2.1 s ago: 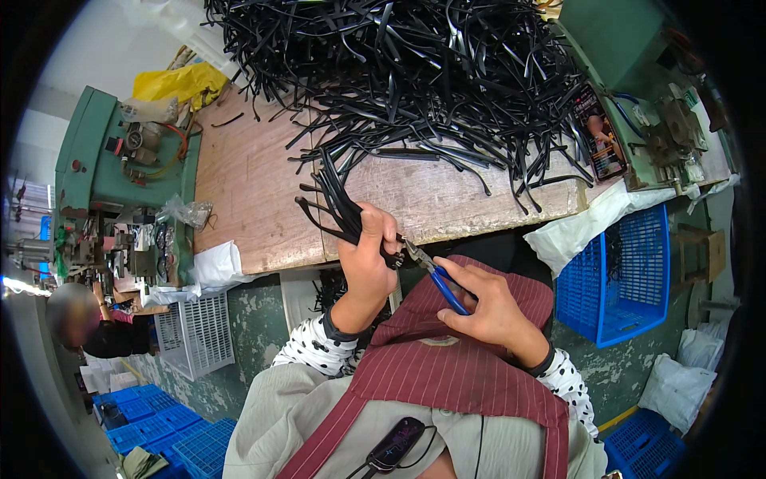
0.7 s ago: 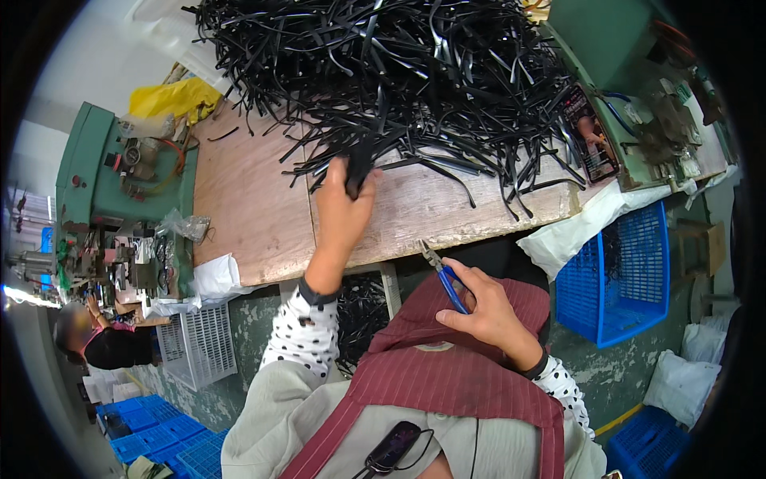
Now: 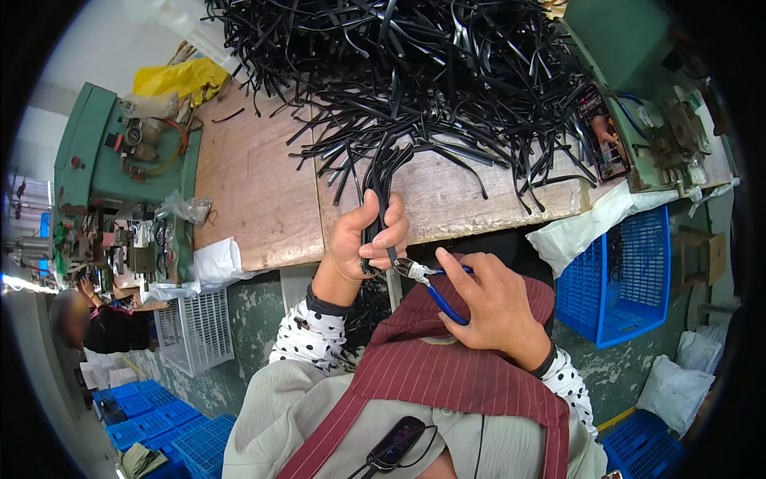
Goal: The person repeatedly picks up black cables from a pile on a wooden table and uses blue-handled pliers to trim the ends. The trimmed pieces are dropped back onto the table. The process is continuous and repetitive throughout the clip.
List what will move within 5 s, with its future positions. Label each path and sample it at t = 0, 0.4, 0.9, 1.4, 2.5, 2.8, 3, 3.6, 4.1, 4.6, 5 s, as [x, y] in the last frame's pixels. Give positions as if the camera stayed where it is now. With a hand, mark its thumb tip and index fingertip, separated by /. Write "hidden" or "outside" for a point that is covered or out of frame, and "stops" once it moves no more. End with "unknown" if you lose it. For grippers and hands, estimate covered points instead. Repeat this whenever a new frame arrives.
blue-handled pliers: [431, 280] [439, 275] [442, 273] [449, 266] [449, 263] [443, 268] [431, 275] [436, 273] [437, 274] [427, 286] [441, 289]
bunch of black plastic strips: [378, 201] [342, 222] [345, 220] [395, 148] [327, 178] [359, 198] [361, 194] [333, 221] [338, 227] [302, 312] hidden
left hand: [366, 187]/[384, 219] [336, 225]/[370, 229] [355, 228]/[377, 224] [402, 163]/[388, 152] [362, 178]/[358, 174] [370, 186]/[380, 202] [367, 187]/[383, 202] [349, 218]/[365, 224] [359, 217]/[369, 224] [300, 320]/[297, 292] [359, 126]/[355, 103]
right hand: [450, 311]/[441, 252] [453, 310]/[447, 253] [451, 317]/[446, 256] [448, 313]/[452, 250] [444, 314]/[454, 248] [449, 308]/[454, 247] [448, 310]/[445, 251] [450, 314]/[445, 254] [446, 322]/[440, 261] [435, 332]/[430, 272] [444, 336]/[445, 273]

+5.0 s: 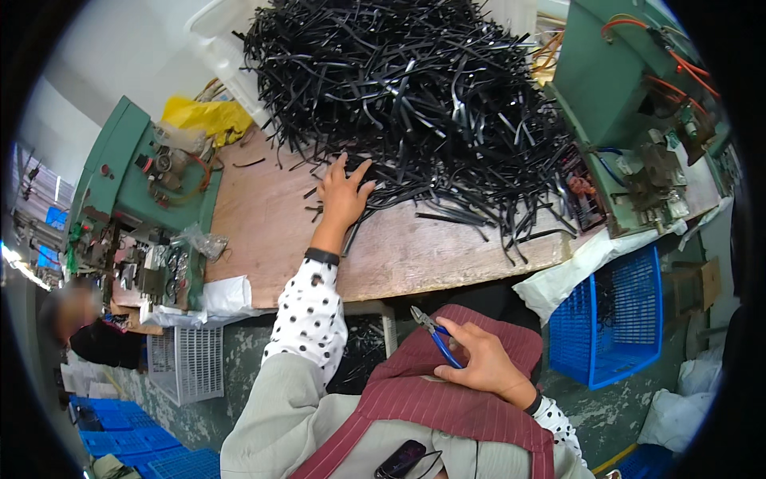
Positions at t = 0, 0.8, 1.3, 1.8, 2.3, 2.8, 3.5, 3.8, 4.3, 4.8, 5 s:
blue-handled pliers: [434, 332] [451, 310] [456, 307] [433, 316] [434, 314] [439, 316] [447, 315] [449, 310] [439, 314] stops
bunch of black plastic strips: hidden hidden [396, 236] [394, 261] [357, 266] [368, 263] [408, 244] [392, 239] [395, 250] [370, 259] [363, 282]
left hand: [368, 187]/[367, 166] [398, 202]/[398, 191] [403, 241]/[406, 243] [382, 235]/[403, 259] [359, 264]/[383, 277] [375, 261]/[394, 274] [420, 242]/[418, 238] [398, 233]/[405, 234] [393, 235]/[408, 255] [367, 253]/[390, 263] [371, 284]/[391, 280]
right hand: [436, 373]/[439, 318] [445, 350]/[456, 298] [450, 350]/[462, 297] [445, 348]/[445, 295] [443, 352]/[442, 298] [443, 356]/[444, 303] [445, 356]/[455, 300] [449, 350]/[459, 295] [449, 346]/[452, 293] [447, 350]/[448, 299] [438, 359]/[442, 303]

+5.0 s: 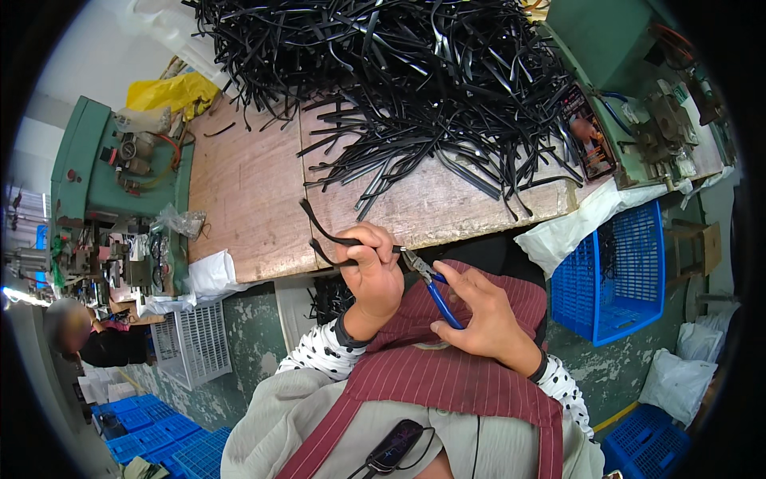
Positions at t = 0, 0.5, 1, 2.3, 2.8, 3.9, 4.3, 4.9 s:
blue-handled pliers: [431, 279] [441, 275] [461, 288] [440, 282] [430, 280] [424, 281] [433, 278] [431, 283]
bunch of black plastic strips: [342, 245] [358, 213] [502, 169] [345, 187] [376, 208] [341, 277] [343, 223] [392, 155]
left hand: [351, 248]/[376, 241] [365, 205]/[386, 213] [506, 201]/[513, 186] [367, 188]/[361, 183] [373, 199]/[390, 218] [365, 270]/[376, 257] [358, 209]/[371, 209] [381, 170]/[399, 167]
right hand: [437, 324]/[437, 262] [443, 319]/[446, 259] [456, 330]/[467, 265] [442, 326]/[449, 263] [444, 317]/[445, 257] [431, 329]/[433, 266] [437, 322]/[438, 263] [435, 328]/[441, 268]

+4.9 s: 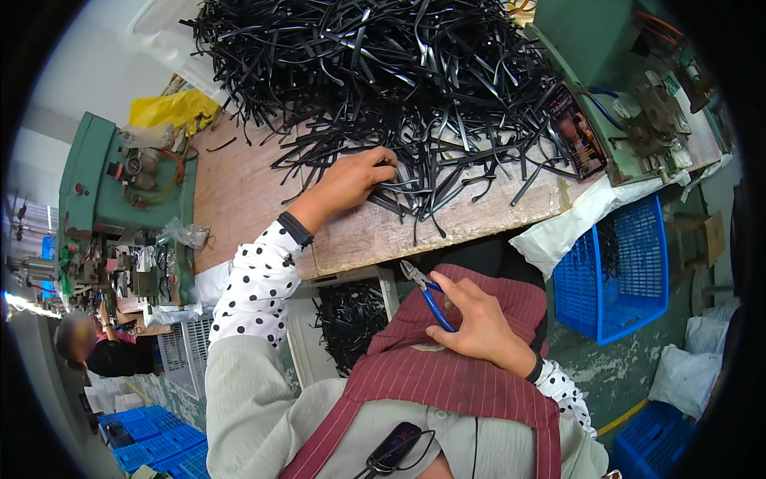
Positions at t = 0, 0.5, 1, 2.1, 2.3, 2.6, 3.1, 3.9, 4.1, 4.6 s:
bunch of black plastic strips: [385, 165] [349, 219] [348, 221] [329, 264] [330, 244] [374, 189] [315, 195] [358, 218] [349, 226] [336, 264]
left hand: [376, 180]/[392, 176] [350, 209]/[343, 202] [342, 205]/[366, 214] [339, 260]/[359, 252] [333, 229]/[356, 233] [384, 191]/[360, 195] [327, 189]/[332, 196] [359, 204]/[376, 226] [348, 211]/[370, 231] [358, 259]/[370, 251]
right hand: [432, 331]/[435, 272] [430, 326]/[435, 267] [437, 321]/[430, 263] [433, 328]/[426, 271] [431, 327]/[428, 271] [432, 331]/[430, 273] [432, 329]/[435, 270] [441, 315]/[431, 260] [442, 318]/[430, 265] [433, 327]/[429, 269]

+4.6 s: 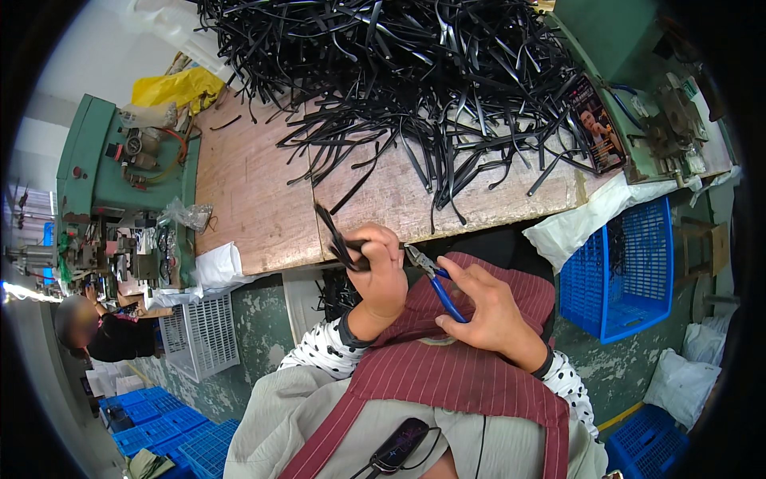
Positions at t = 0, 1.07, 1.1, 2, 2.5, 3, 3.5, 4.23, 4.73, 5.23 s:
bunch of black plastic strips: [345, 249] [349, 201] [350, 201] [338, 253] [340, 231] [393, 151] [362, 193] [367, 202] [339, 256] [366, 184]
left hand: [370, 244]/[382, 236] [348, 186]/[365, 204] [351, 187]/[368, 206] [360, 255]/[375, 245] [348, 216]/[370, 228] [398, 161]/[380, 160] [371, 179]/[389, 190] [378, 189]/[389, 215] [367, 244]/[374, 237] [389, 171]/[394, 174]

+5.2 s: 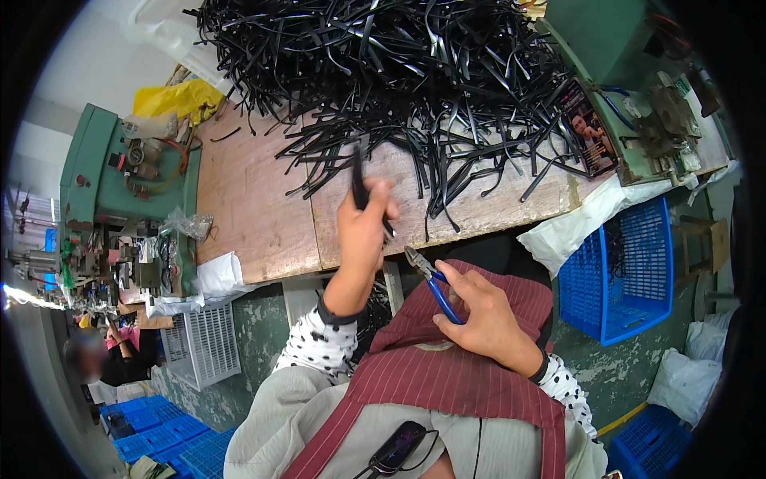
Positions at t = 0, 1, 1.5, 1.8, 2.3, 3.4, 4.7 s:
bunch of black plastic strips: [361, 194] [369, 203] [341, 246] [339, 237] [429, 161] [369, 205] [378, 152]
left hand: [383, 181]/[389, 183] [376, 188]/[397, 199] [365, 240]/[374, 226] [357, 225]/[370, 218] [422, 178]/[445, 172] [371, 193]/[390, 216] [395, 157]/[375, 160]

